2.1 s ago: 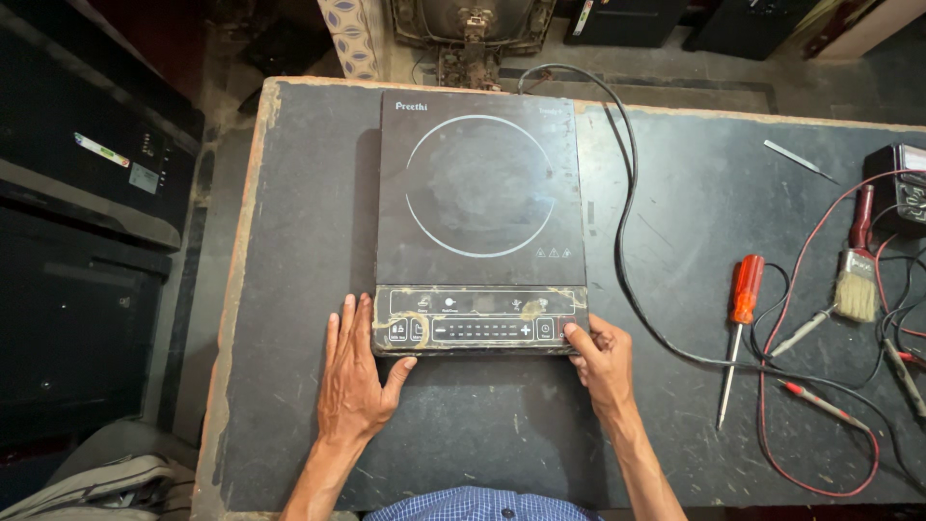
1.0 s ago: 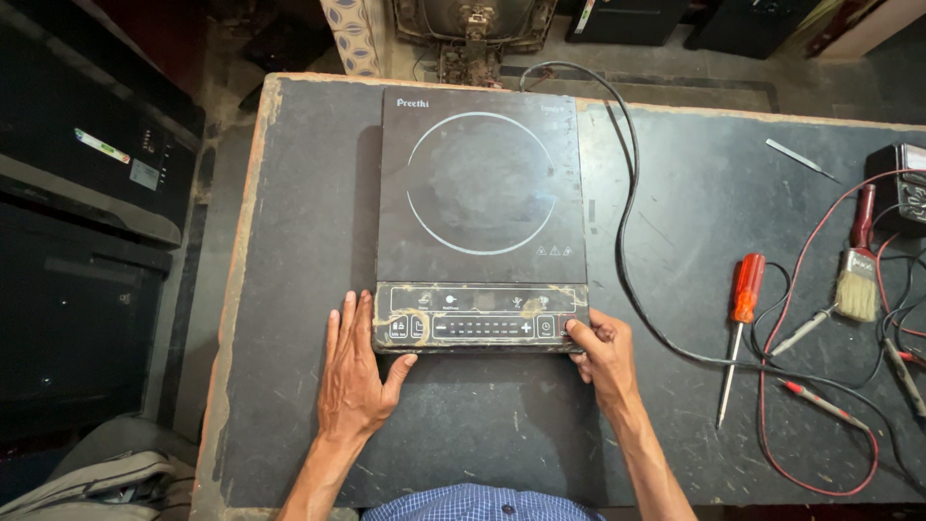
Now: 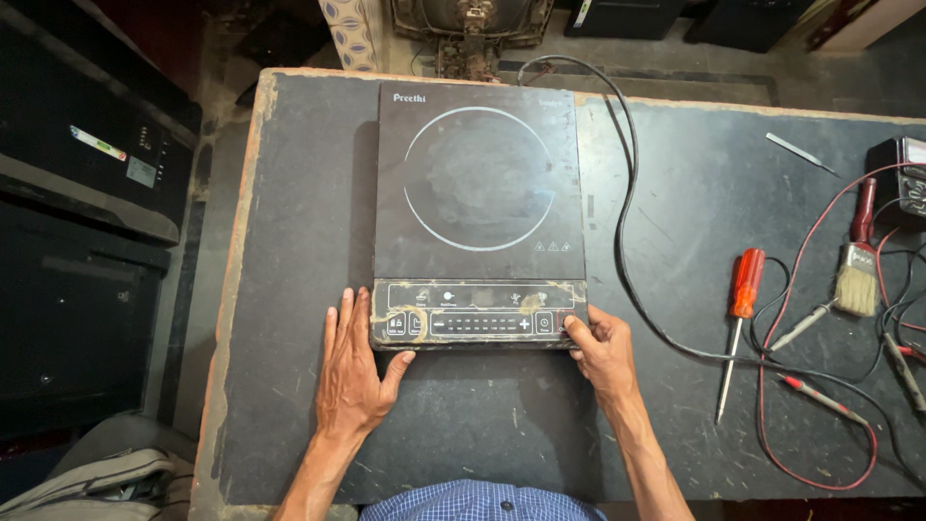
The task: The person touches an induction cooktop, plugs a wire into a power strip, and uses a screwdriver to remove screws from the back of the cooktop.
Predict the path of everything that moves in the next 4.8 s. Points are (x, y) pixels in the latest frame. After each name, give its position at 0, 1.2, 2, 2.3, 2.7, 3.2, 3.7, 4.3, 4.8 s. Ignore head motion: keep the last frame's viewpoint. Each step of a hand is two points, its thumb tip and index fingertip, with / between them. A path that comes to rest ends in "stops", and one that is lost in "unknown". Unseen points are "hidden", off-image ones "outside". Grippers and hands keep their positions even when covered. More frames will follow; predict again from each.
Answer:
right hand: (567, 316)/(555, 316) (566, 318)/(553, 316) (557, 318)/(550, 315) (531, 321)/(557, 306) (524, 321)/(567, 294) stops

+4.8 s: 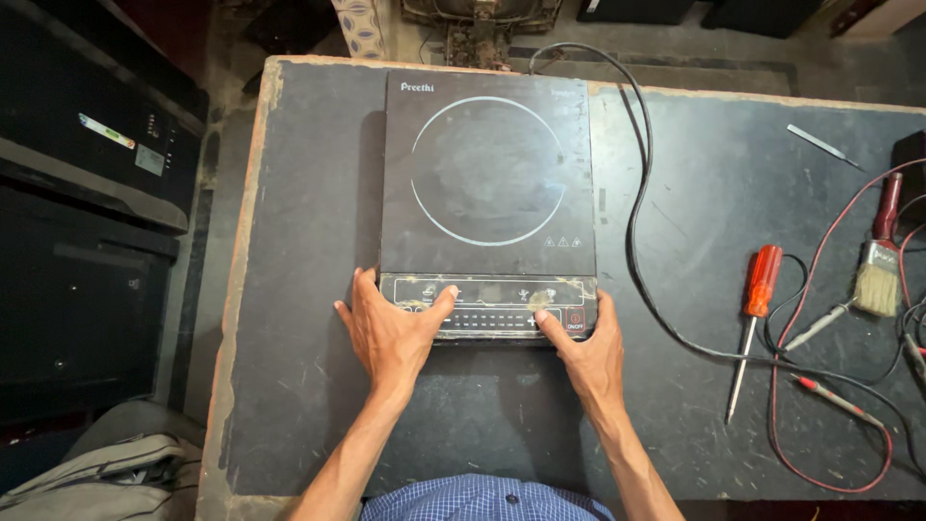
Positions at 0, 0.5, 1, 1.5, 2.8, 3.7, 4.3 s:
left hand: (456, 293)/(366, 268) (417, 289)/(375, 268) (422, 287)/(379, 266) (421, 291)/(375, 262) (418, 324)/(375, 274) stops
right hand: (539, 312)/(575, 291) (544, 311)/(576, 290) (557, 303)/(574, 289) (564, 293)/(565, 285) (549, 289)/(596, 266) (576, 312)/(566, 302) (575, 314)/(565, 306)

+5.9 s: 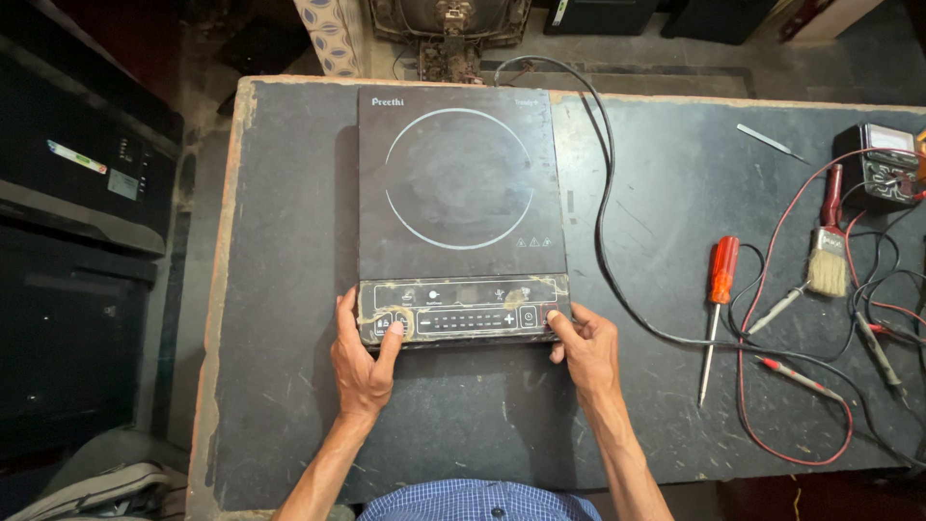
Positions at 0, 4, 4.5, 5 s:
left hand: (397, 323)/(362, 284) (593, 419)/(583, 385) (594, 421)/(586, 388) (585, 426)/(578, 393)

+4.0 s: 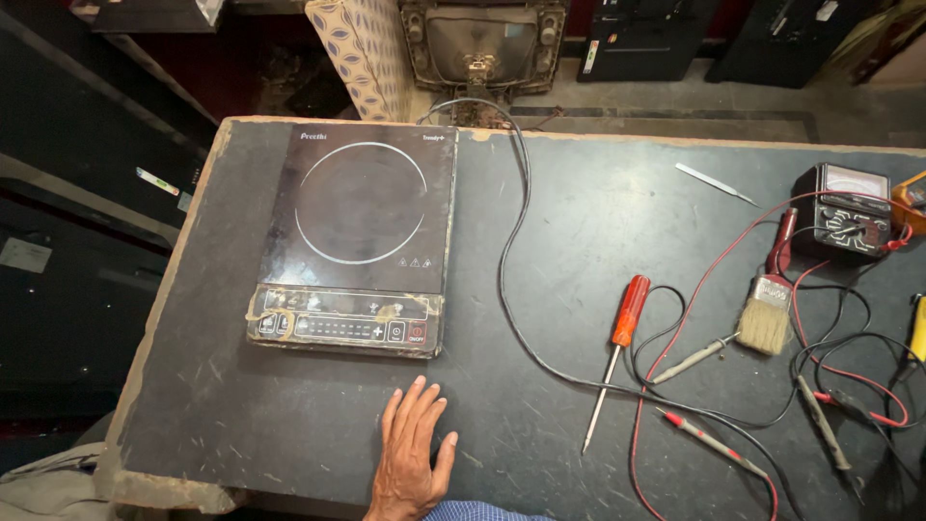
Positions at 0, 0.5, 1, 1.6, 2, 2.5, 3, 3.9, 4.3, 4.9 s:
left hand: (451, 438)/(440, 401) (450, 440)/(440, 404) (435, 443)/(426, 407) (272, 371)/(208, 321) (284, 356)/(233, 305) (278, 351)/(233, 303) (281, 347)/(241, 302) (294, 358)/(242, 309) (280, 357)/(233, 310) (282, 356)/(238, 308)

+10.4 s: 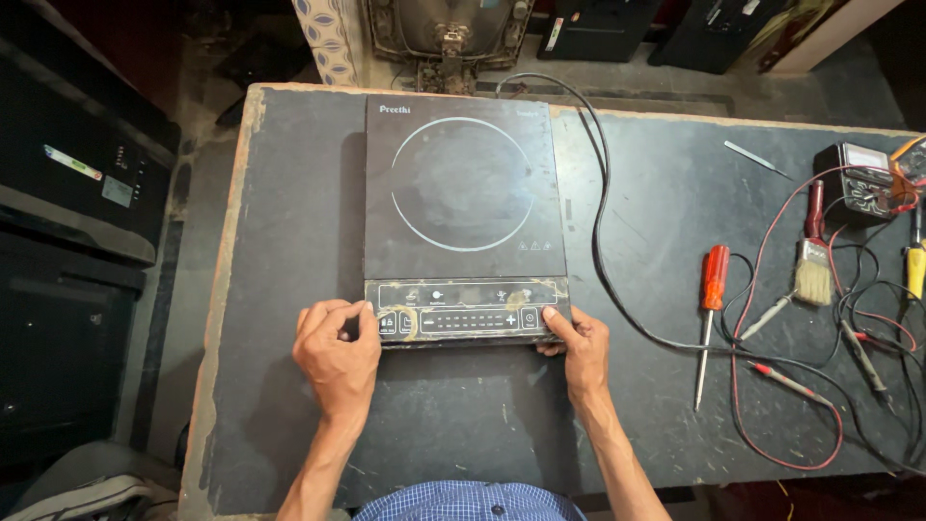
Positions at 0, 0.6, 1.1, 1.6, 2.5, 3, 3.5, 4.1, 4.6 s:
left hand: (369, 307)/(364, 306) (369, 309)/(366, 311) (353, 313)/(349, 314) (349, 320)/(350, 308) (350, 319)/(350, 307) (349, 320)/(350, 308) (353, 318)/(353, 304) (361, 317)/(361, 312) (361, 317)/(361, 316)

